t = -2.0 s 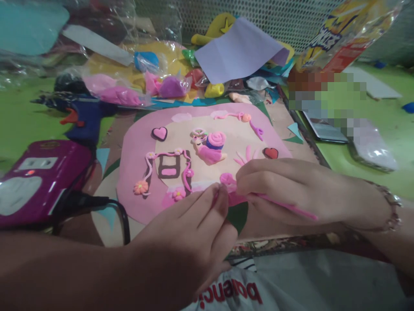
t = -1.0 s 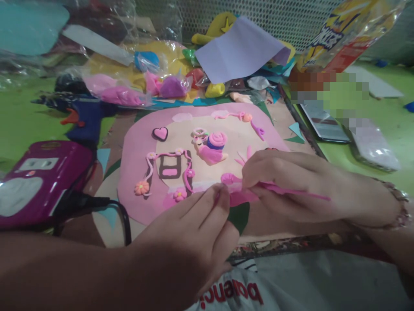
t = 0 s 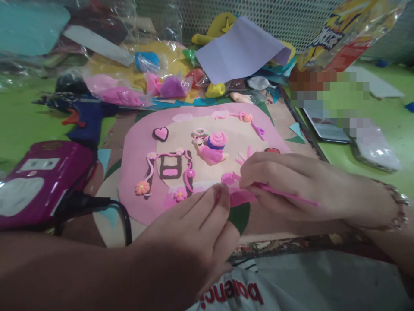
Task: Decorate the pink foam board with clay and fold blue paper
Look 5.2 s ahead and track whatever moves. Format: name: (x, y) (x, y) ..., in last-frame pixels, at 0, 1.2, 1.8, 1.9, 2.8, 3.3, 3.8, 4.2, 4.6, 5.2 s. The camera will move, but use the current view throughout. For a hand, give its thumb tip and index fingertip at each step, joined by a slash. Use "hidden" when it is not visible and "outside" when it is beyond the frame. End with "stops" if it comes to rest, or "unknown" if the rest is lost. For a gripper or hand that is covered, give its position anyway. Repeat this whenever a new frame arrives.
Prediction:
pink sculpting tool: (279, 194) (272, 185) (273, 197) (286, 188) (273, 187) (271, 193) (275, 181) (272, 182) (285, 165) (266, 139)
left hand: (233, 254)/(229, 220) (234, 253)/(229, 220) (235, 255)/(229, 220) (234, 255)/(229, 221) (234, 255)/(228, 223) (234, 255)/(228, 224) (232, 255)/(229, 221) (233, 256)/(229, 222) (233, 255)/(228, 221) (236, 250)/(227, 230)
right hand: (252, 191)/(242, 195) (251, 185)/(243, 186) (252, 189)/(242, 194) (257, 185)/(246, 192) (254, 185)/(243, 195) (252, 187)/(240, 196) (255, 181)/(248, 191) (254, 185)/(246, 193) (259, 170)/(252, 175) (241, 151)/(244, 149)

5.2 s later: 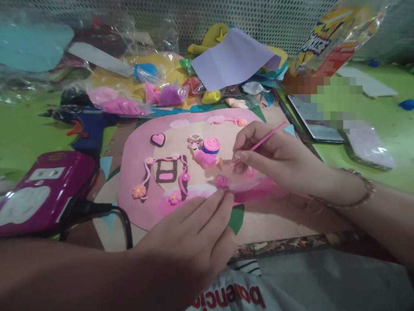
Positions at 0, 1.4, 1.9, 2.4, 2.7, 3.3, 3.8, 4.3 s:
pink sculpting tool: (257, 144) (254, 150) (254, 151) (255, 151) (255, 149) (255, 152) (255, 153) (257, 155)
right hand: (235, 156)/(238, 154) (236, 163)/(234, 160) stops

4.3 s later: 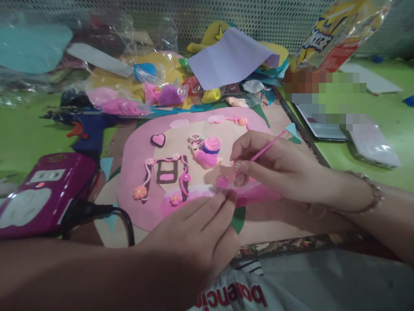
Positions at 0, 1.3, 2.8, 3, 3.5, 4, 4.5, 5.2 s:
pink sculpting tool: (258, 155) (255, 147) (261, 142) (258, 146) (240, 153) (232, 156) (233, 155) (236, 156)
decorated pink foam board: (198, 169) (198, 169) (198, 169) (198, 169) (205, 165) stops
left hand: (232, 254)/(227, 233) (235, 260)/(228, 231) (234, 252)/(219, 217) (232, 269)/(224, 227) (237, 265)/(228, 226) (237, 263)/(226, 224) stops
right hand: (236, 164)/(235, 162) (235, 157)/(235, 154) (241, 153)/(241, 151) (239, 158)/(238, 154) (232, 161)/(220, 167) (228, 166)/(209, 166) (232, 163)/(213, 166) (232, 165)/(218, 169)

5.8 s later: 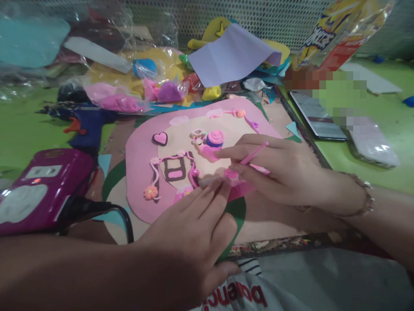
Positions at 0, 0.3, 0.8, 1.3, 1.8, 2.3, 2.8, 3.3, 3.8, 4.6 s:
pink sculpting tool: (250, 156) (251, 153) (248, 159) (247, 165) (267, 154) (249, 152) (278, 125) (257, 145) (253, 154) (247, 148)
decorated pink foam board: (204, 162) (204, 162) (204, 162) (204, 162) (204, 162) (204, 162) (204, 162) (194, 159) (195, 154) (195, 154)
left hand: (238, 264)/(228, 223) (238, 264)/(226, 222) (238, 263)/(228, 221) (238, 264)/(229, 219) (238, 262)/(228, 220) (237, 261)/(227, 223) (234, 264)/(225, 221) (226, 267)/(219, 230) (229, 258)/(217, 228) (229, 256)/(215, 230)
right hand: (238, 164)/(219, 167) (236, 162)/(219, 166) (238, 164)/(214, 164) (240, 169)/(217, 172) (243, 165)/(219, 164) (234, 163)/(220, 164) (250, 144)/(230, 140) (240, 163)/(235, 160) (239, 166)/(230, 169) (233, 164)/(227, 163)

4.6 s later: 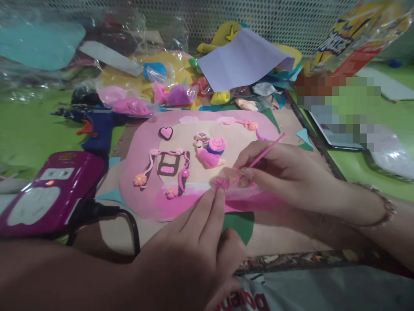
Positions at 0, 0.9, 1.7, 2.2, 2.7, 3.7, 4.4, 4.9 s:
pink sculpting tool: (259, 157) hidden (298, 126) (301, 125) (270, 132) hidden hidden (282, 96)
small bag of deep pink clay: (132, 107) (132, 107) (141, 108) (135, 78) (183, 148) hidden (176, 167) (143, 131)
left hand: (236, 267)/(222, 239) (277, 269)/(263, 293) (153, 117)/(145, 112) (151, 88)/(149, 76) (222, 151)/(207, 143) unknown
right hand: (243, 173)/(237, 172) (284, 258)/(250, 239) (259, 139)/(257, 149) (262, 137)/(257, 148) (236, 136)/(227, 149) unknown

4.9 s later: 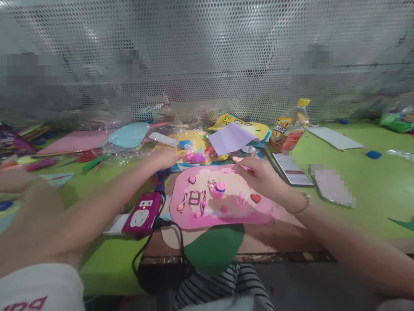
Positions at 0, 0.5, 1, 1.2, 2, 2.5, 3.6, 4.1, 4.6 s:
pink sculpting tool: (245, 167) (246, 172) (249, 191) (249, 194) (253, 207) hidden (249, 215) (254, 190) (259, 169)
small bag of deep pink clay: (190, 182) (179, 172) (171, 165) (171, 165) (171, 165) (171, 165) (171, 165) (171, 165) hidden
small bag of bright pink clay: (188, 156) (191, 153) (225, 200) (227, 201) (221, 208) (224, 212) (227, 224) (225, 216) (181, 168)
left hand: (186, 154)/(180, 157) (194, 148)/(190, 150) (228, 184)/(217, 191) (236, 195)/(226, 190) (229, 197)/(228, 200) (232, 209)/(230, 211) (240, 224)/(233, 225) (236, 212)/(226, 224) (184, 171)/(177, 176)
right hand: (236, 170)/(233, 173) (245, 173)/(239, 175) (235, 192)/(226, 183) (237, 189)/(228, 185) (240, 195)/(227, 198) (231, 202)/(232, 202) (235, 214)/(234, 221) (238, 190)/(239, 194) (238, 173)/(239, 181)

